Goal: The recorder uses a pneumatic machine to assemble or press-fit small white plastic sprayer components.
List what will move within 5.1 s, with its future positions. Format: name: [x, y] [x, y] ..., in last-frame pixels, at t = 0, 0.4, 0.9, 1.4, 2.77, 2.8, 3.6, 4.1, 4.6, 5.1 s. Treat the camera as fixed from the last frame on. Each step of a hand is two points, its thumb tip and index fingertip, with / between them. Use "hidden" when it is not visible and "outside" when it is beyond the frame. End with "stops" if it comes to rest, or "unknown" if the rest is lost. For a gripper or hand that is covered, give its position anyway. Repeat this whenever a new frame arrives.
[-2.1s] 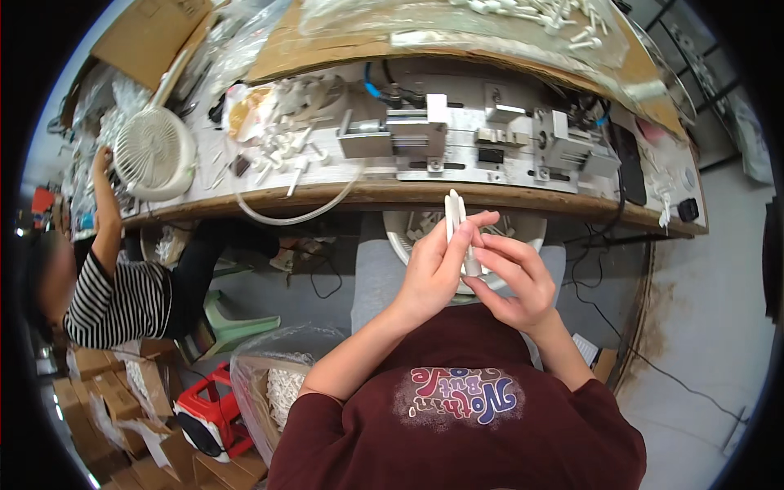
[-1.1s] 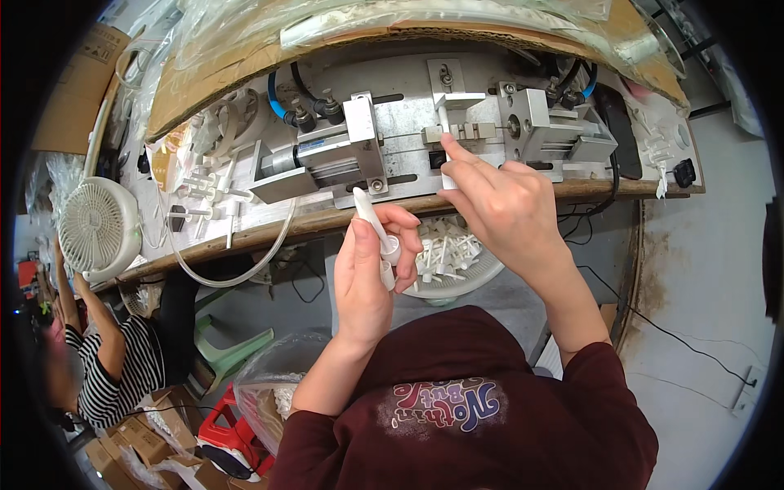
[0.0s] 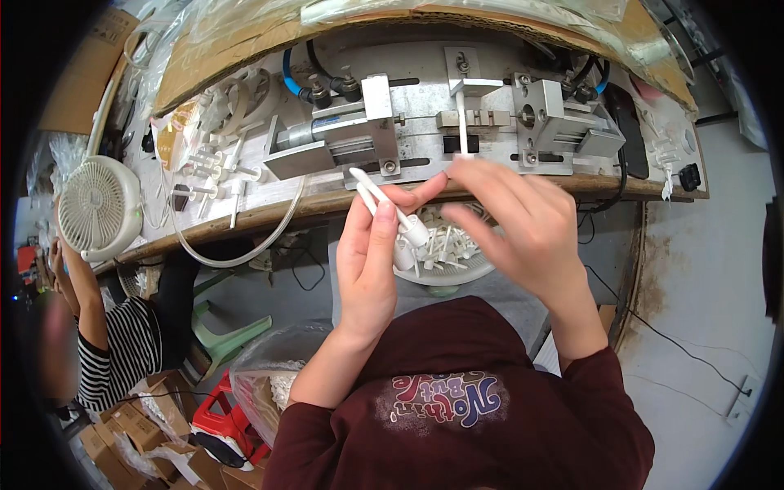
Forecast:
white plastic sprayer nozzle: [392, 209] [461, 171] [460, 124] [462, 119] hidden hidden hidden hidden hidden hidden
white plastic sprayer nozzle: [385, 229] [399, 205] [388, 213] [427, 186] [466, 150] [471, 160] hidden hidden hidden hidden
left hand: [386, 202]/[415, 193] [406, 203]/[427, 173] [419, 234]/[415, 177] [425, 241]/[413, 176] [471, 207]/[472, 180] [474, 216]/[475, 189] [469, 292]/[477, 251] [447, 269]/[449, 236] [461, 289]/[473, 261] [467, 285]/[480, 257]
right hand: [465, 209]/[465, 177] [475, 218]/[471, 184] [475, 178]/[470, 158] [479, 181]/[479, 168] outside outside outside [659, 411]/[722, 337] unknown

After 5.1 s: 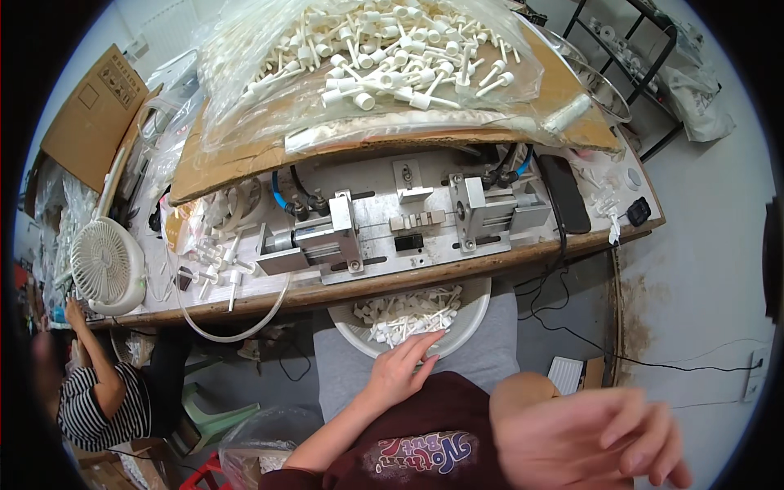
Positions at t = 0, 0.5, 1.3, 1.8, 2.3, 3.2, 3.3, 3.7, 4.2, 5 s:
white plastic sprayer nozzle: hidden hidden hidden hidden [443, 48] [412, 252] [409, 251] [409, 233] [408, 221] [408, 222]
white plastic sprayer nozzle: hidden hidden hidden hidden hidden [450, 286] [451, 276] [480, 278] [477, 285] [468, 287]
white plastic sprayer nozzle: hidden hidden hidden hidden hidden [433, 244] [436, 247] [482, 285] [489, 298] [480, 300]
left hand: [433, 359]/[441, 333] [439, 365]/[449, 345] [438, 366]/[448, 348] [436, 363]/[445, 346] [432, 346]/[439, 323] [420, 292]/[412, 254] [418, 289]/[412, 251] [412, 277]/[417, 254] [413, 267]/[416, 248] [413, 270]/[415, 250]

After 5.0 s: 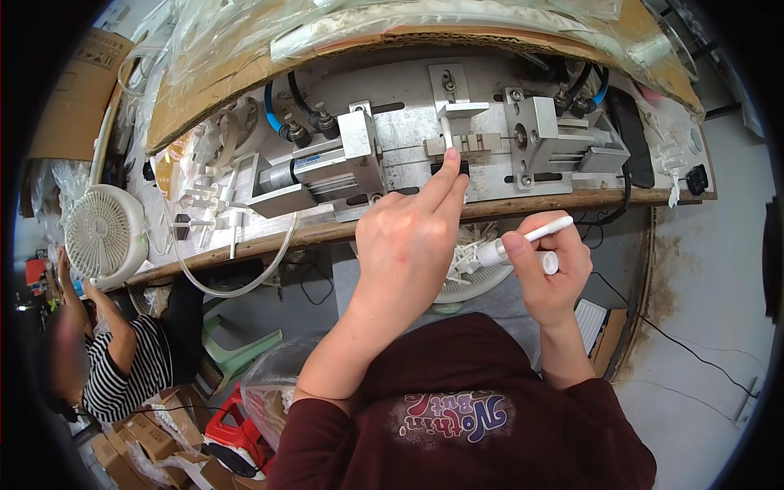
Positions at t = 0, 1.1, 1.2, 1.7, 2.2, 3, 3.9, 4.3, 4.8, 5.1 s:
white plastic sprayer nozzle: [523, 240] [495, 245] [472, 217] [447, 140] [449, 141] [453, 270] hidden hidden hidden hidden
white plastic sprayer nozzle: [537, 260] [506, 280] [504, 272] [544, 222] [517, 215] [460, 168] [451, 149] [449, 159] [444, 282] hidden
left hand: [453, 207]/[458, 182] [473, 285]/[488, 261] [458, 262]/[469, 239] [457, 202]/[459, 185] [454, 207]/[458, 188] [449, 303]/[454, 281] [461, 300]/[463, 272] [459, 297]/[456, 265] [424, 274]/[424, 255] [378, 255]/[373, 230]
right hand: [500, 236]/[515, 231] [502, 224]/[484, 223] [524, 215]/[499, 208] [610, 239]/[552, 195] [498, 261]/[512, 233] [476, 216]/[470, 189] [471, 209]/[460, 186] [469, 227]/[462, 203] [447, 298]/[446, 279] [455, 290]/[454, 269]

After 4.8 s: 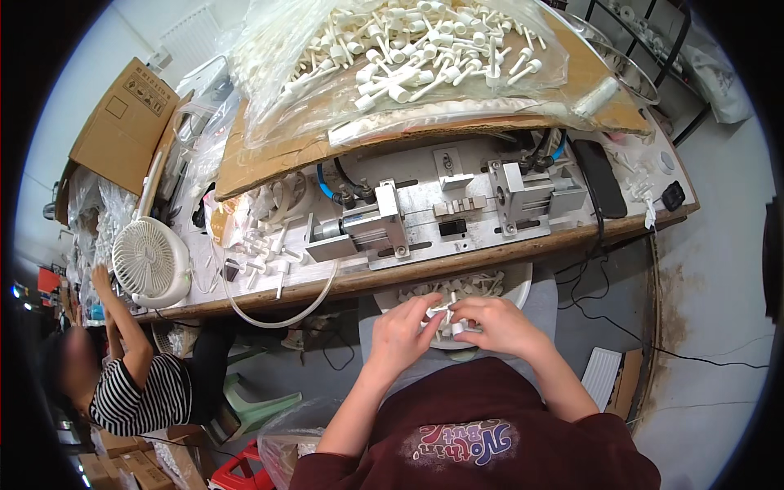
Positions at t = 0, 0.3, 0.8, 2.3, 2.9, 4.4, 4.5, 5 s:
white plastic sprayer nozzle: hidden hidden hidden [422, 24] [472, 230] [451, 215] stops
left hand: [439, 315]/[438, 298] [403, 291]/[399, 269] [376, 109]/[385, 68] [423, 25]/[424, 26] [482, 244]/[484, 233] [385, 164]/[389, 152] [375, 143]/[375, 121] [391, 103]/[393, 78]
right hand: [459, 337]/[457, 321] [466, 331]/[464, 314] [470, 339]/[470, 324] [483, 308]/[483, 269] [491, 290]/[495, 259] [464, 257]/[461, 241] [462, 255]/[462, 242] [462, 259]/[466, 248]

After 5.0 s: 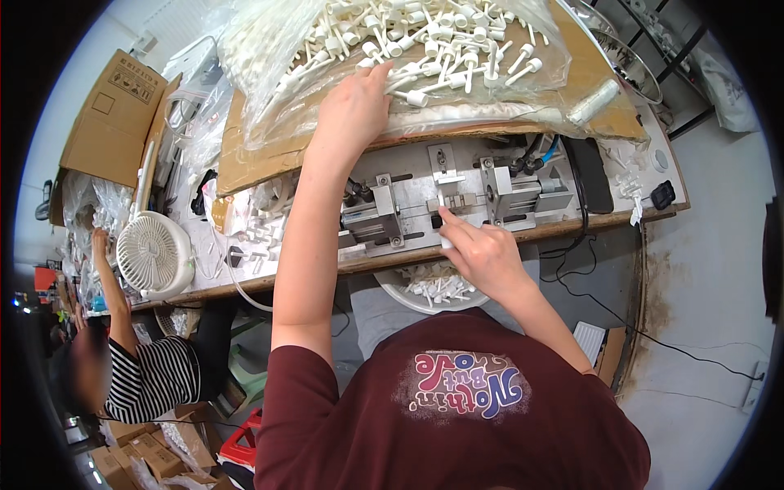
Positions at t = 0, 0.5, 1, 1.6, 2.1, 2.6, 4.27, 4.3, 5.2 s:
white plastic sprayer nozzle: hidden hidden [427, 155] [458, 223] [441, 205] [441, 204] hidden hidden hidden
white plastic sprayer nozzle: hidden hidden [432, 146] [396, 194] [396, 207] [408, 209] [443, 204] [443, 204] hidden
white plastic sprayer nozzle: hidden hidden [407, 170] [381, 211] [370, 226] [385, 228] [402, 263] [402, 263] [424, 236]
left hand: [386, 97]/[389, 71] [361, 84]/[359, 59] [425, 169]/[428, 133] [393, 214]/[396, 187] [383, 224]/[392, 197] [414, 236]/[400, 195] [407, 235]/[428, 247] [408, 235]/[429, 245] [432, 269]/[425, 238]
right hand: [451, 249]/[455, 239] [457, 294]/[457, 272] [451, 257]/[462, 228] [467, 253]/[465, 236] [455, 245]/[449, 234] [451, 246]/[453, 241] [453, 248]/[453, 238] [453, 247]/[452, 238] [449, 137]/[449, 114]

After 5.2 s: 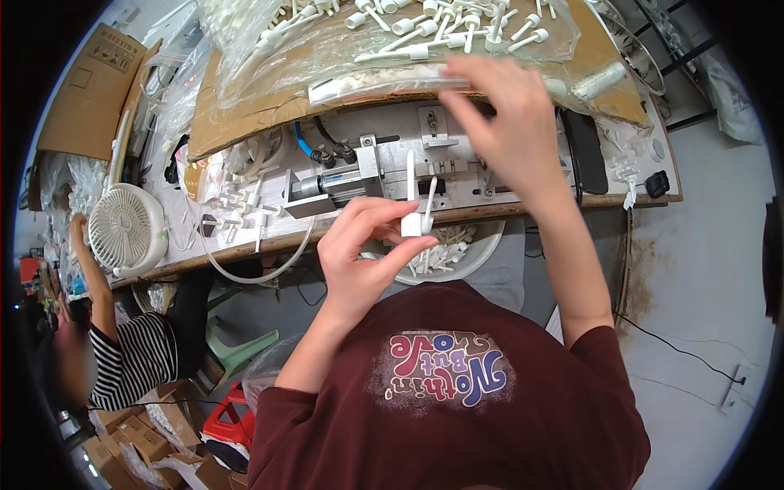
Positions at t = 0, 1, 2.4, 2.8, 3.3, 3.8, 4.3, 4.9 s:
white plastic sprayer nozzle: [412, 202] [432, 167] hidden hidden hidden hidden hidden hidden
white plastic sprayer nozzle: hidden [425, 0] [425, 178] [433, 182] [432, 177] [434, 182] hidden hidden
white plastic sprayer nozzle: hidden hidden [469, 210] [513, 219] [509, 220] [506, 215] [439, 194] [433, 171]
white plastic sprayer nozzle: hidden hidden [503, 213] [507, 193] [508, 193] [509, 182] [492, 196] [504, 191]
left hand: [419, 238]/[413, 203] [436, 214]/[439, 195] [437, 219]/[426, 190] [434, 218]/[436, 201] [435, 214]/[436, 195] [467, 239]/[474, 209] [441, 229]/[440, 206] [437, 213]/[439, 195]
right hand: [447, 96]/[449, 72] [441, 1]/outside [479, 192]/[475, 169] [495, 195]/[501, 224] [493, 192]/[499, 217] [496, 184]/[492, 202] [503, 178]/[482, 211] [509, 190]/[491, 194]

